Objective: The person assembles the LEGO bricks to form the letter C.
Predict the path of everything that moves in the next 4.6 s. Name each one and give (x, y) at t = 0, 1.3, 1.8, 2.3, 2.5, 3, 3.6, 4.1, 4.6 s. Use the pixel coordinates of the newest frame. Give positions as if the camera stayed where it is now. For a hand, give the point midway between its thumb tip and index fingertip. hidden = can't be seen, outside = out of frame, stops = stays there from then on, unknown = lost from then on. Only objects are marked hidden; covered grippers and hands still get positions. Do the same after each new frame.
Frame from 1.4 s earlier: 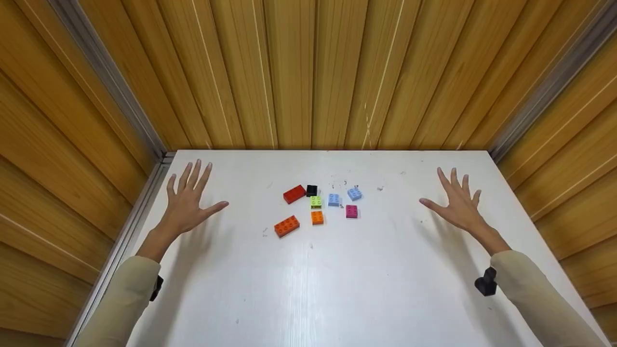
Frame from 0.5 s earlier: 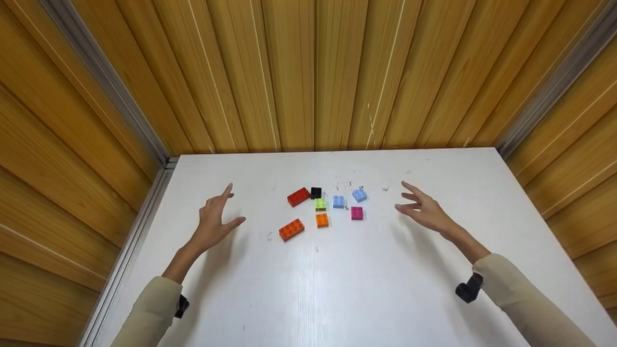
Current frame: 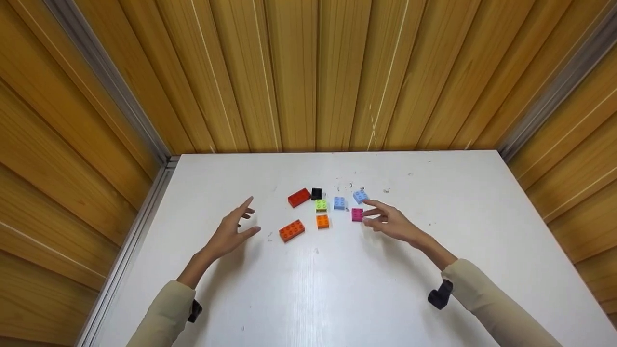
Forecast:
long orange LEGO brick: (291, 230) (291, 230) (293, 234) (305, 244) (313, 247) (324, 249) stops
left hand: (261, 216) (290, 237) (294, 241) (305, 247) (312, 250) (323, 253) stops
right hand: (368, 215) (315, 233) (312, 235) (318, 247) (327, 250) (340, 248) (366, 201) stops

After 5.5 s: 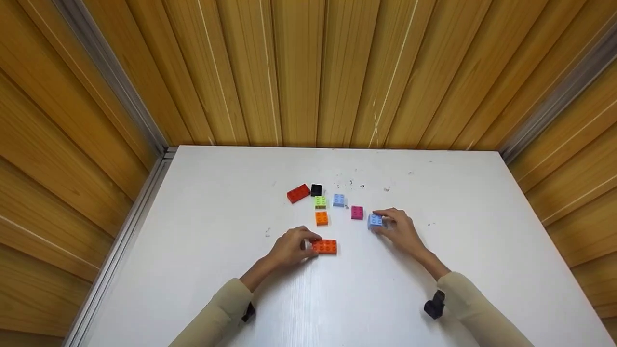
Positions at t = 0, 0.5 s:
light blue square LEGO brick: (375, 222) (354, 238)
right hand: (379, 224) (357, 242)

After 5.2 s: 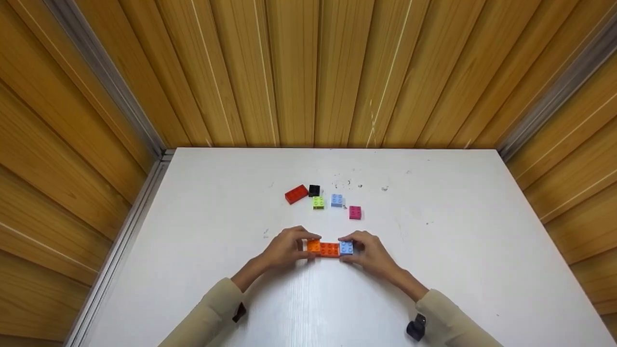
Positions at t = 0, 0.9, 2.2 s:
left hand: (323, 250) (330, 251) (345, 216)

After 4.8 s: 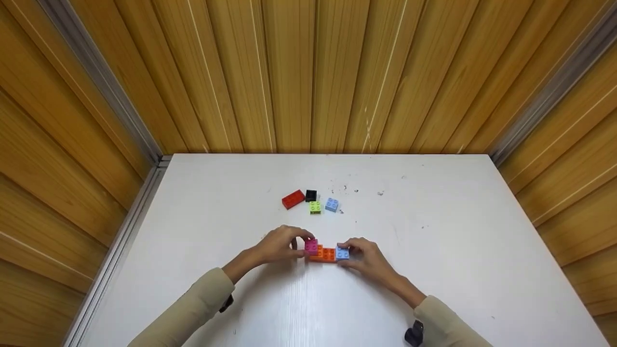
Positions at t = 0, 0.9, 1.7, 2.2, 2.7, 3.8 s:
left hand: (317, 249) (320, 252) (326, 254) (326, 254) (327, 254) (323, 209)

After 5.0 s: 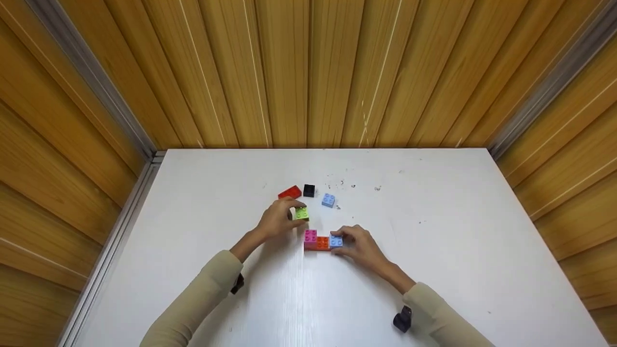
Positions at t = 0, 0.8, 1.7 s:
lime green square LEGO brick: (302, 213) (308, 224) (309, 225)
left hand: (310, 219) (317, 229) (319, 230)

